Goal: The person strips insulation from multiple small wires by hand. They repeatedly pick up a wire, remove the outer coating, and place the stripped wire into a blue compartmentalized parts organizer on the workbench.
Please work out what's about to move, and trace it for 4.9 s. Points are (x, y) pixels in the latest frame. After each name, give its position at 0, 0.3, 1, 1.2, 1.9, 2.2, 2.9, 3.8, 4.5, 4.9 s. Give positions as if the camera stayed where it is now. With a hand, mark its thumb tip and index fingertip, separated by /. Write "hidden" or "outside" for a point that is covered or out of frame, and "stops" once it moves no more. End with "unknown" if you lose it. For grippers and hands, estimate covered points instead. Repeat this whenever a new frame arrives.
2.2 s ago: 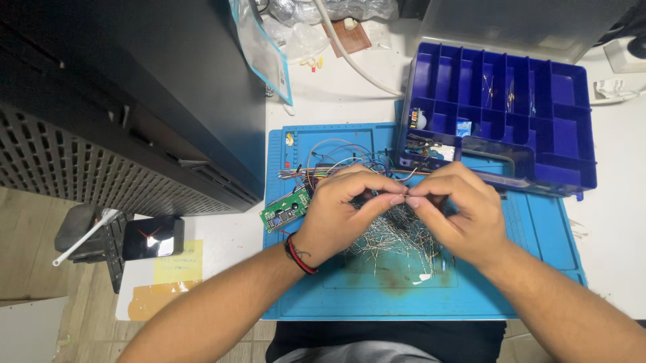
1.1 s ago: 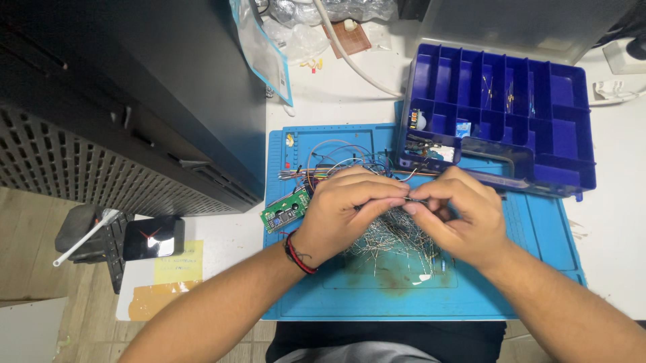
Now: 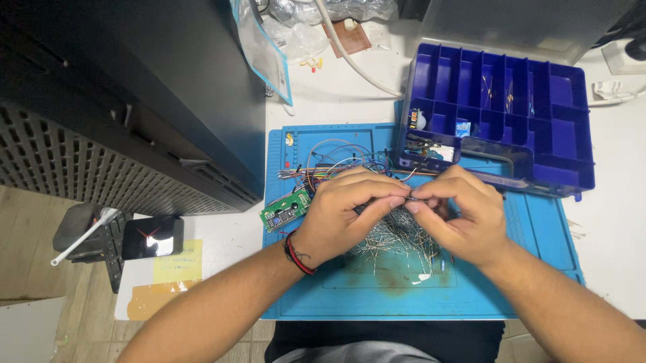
small resistor with thin wire leads: (409, 199) (408, 198) (409, 199) (408, 198) (415, 181) (547, 92) hidden hidden hidden hidden
left hand: (400, 197)/(409, 194) (396, 196)/(406, 196) (402, 202)/(409, 199) (401, 201)/(408, 197) (401, 196)/(404, 175) (402, 199)/(407, 192) (422, 260)/(387, 250) (388, 257)/(364, 219) (391, 277)/(366, 214) (407, 216)/(404, 190)
right hand: (408, 199)/(413, 193) (412, 196)/(415, 195) (417, 195)/(416, 196) (416, 194)/(417, 195) (426, 180)/(427, 178) (546, 105)/(555, 92) (466, 163)/(469, 154) (405, 221)/(408, 214) (396, 218)/(400, 215) (414, 196)/(412, 192)

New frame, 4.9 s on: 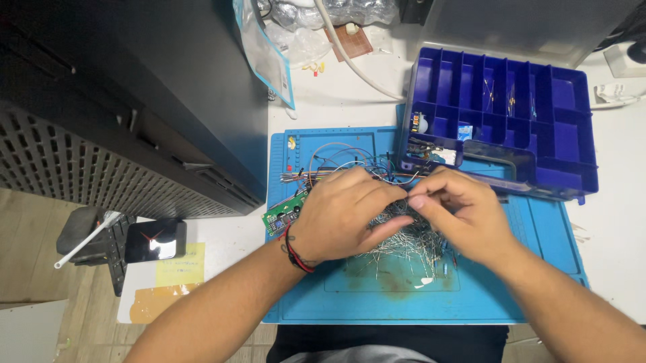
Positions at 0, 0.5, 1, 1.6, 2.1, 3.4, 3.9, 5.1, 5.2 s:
small resistor with thin wire leads: (409, 198) (413, 194) (412, 199) (415, 193) (411, 204) (411, 209) stops
left hand: (408, 219)/(404, 194) (402, 201)/(403, 196) (402, 204)/(408, 198) (392, 191)/(400, 189) (402, 202)/(406, 198) (403, 209)/(405, 205) (401, 208)/(403, 206) (410, 214)/(412, 206) (409, 214)/(413, 207)
right hand: (415, 199)/(413, 195) (418, 203)/(421, 190) (418, 198)/(418, 196) (428, 197)/(427, 195) (414, 203)/(415, 202) (414, 209)/(421, 210) (416, 208)/(418, 209) stops

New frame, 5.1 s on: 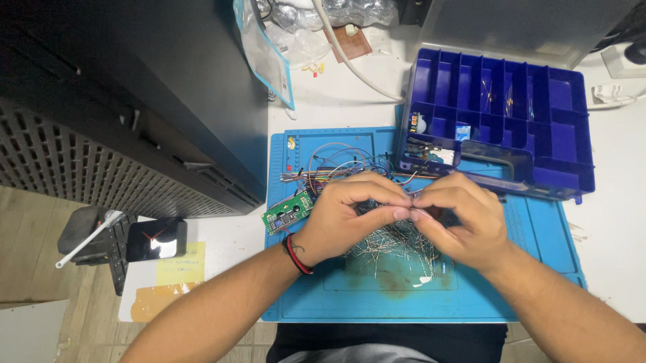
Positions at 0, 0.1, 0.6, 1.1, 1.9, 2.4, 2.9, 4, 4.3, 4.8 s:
small resistor with thin wire leads: (412, 208) (413, 210) (413, 204) (408, 201) (409, 196) (408, 203) (414, 197) (412, 209) (411, 209) (415, 194)
left hand: (408, 213)/(410, 206) (407, 214)/(411, 207) (406, 208)/(410, 200) (402, 201)/(407, 196) (396, 197)/(403, 191) (396, 200)/(405, 196) (404, 203)/(410, 201) (409, 214)/(412, 214) (409, 214)/(412, 214) (406, 209)/(412, 205)
right hand: (409, 208)/(415, 202) (410, 211)/(416, 205) (424, 201)/(424, 201) (413, 201)/(414, 199) (413, 199)/(417, 192) (415, 198)/(412, 200) (427, 197)/(424, 191) (417, 210)/(415, 210) (418, 211)/(417, 208) (435, 202)/(430, 182)

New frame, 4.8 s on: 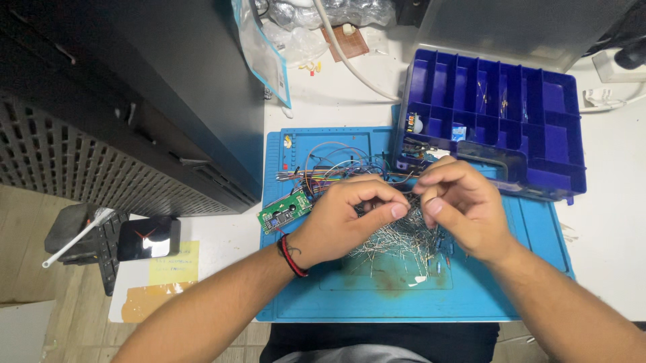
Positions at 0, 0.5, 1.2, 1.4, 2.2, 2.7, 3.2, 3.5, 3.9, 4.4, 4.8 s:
small resistor with thin wire leads: (412, 194) (411, 211) (412, 177) (507, 102) hidden hidden hidden hidden hidden hidden hidden
small resistor with thin wire leads: hidden hidden hidden hidden hidden hidden hidden (385, 208) (401, 200) stops
left hand: (404, 208)/(409, 205) (405, 218)/(411, 214) (400, 205)/(408, 192) (388, 193)/(394, 183) (313, 165)/(350, 177) (288, 164)/(346, 182) (304, 164)/(355, 182) (381, 188)/(386, 176) (401, 209)/(404, 188) (394, 198)/(401, 193) (394, 197)/(402, 194)
right hand: (432, 202)/(426, 182) (416, 207)/(414, 209) (403, 217)/(417, 165) (478, 128)/(526, 75) (449, 159)/(461, 153) (362, 241)/(364, 223) (367, 228)/(369, 224) (385, 208)/(391, 208) (398, 199)/(406, 198) (403, 195)/(410, 195) (402, 201)/(406, 201)

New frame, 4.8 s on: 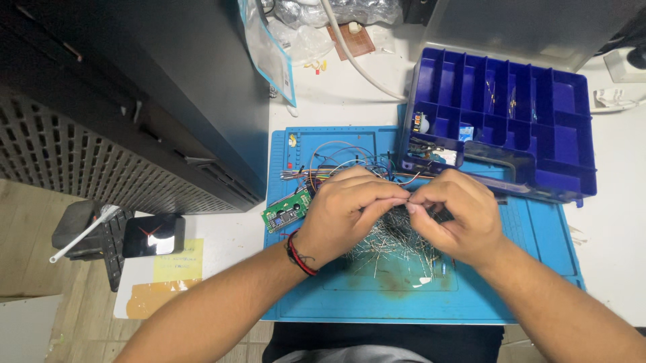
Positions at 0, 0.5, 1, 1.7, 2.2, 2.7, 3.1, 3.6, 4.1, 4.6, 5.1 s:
right hand: (408, 200)/(412, 201) (408, 202)/(415, 203) (404, 205)/(409, 207) (411, 200)/(416, 200) (411, 198)/(414, 200) (410, 197)/(413, 199) (411, 196)/(413, 196) (409, 198)/(416, 195) (411, 195)/(413, 192) (418, 189)/(416, 192) (414, 195)/(412, 194)

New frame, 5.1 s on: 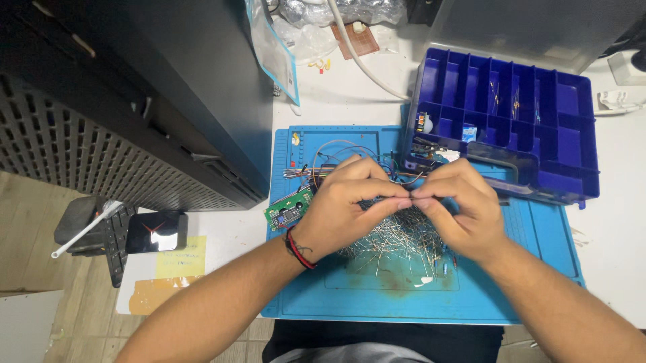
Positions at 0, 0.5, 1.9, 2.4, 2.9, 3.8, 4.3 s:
small resistor with thin wire leads: (412, 198) (414, 204) (518, 93) hidden hidden hidden hidden
left hand: (405, 200)/(408, 195) (406, 207)/(412, 204) (388, 176)/(397, 171) (376, 167)/(388, 166) (369, 162)/(383, 162) (403, 205)/(411, 193) (404, 201)/(409, 198)
right hand: (417, 195)/(415, 193) (420, 193)/(412, 200) (505, 107)/(564, 44) (455, 165)/(475, 160) (389, 232)/(390, 214) (412, 203)/(413, 204) (413, 206)/(418, 200)

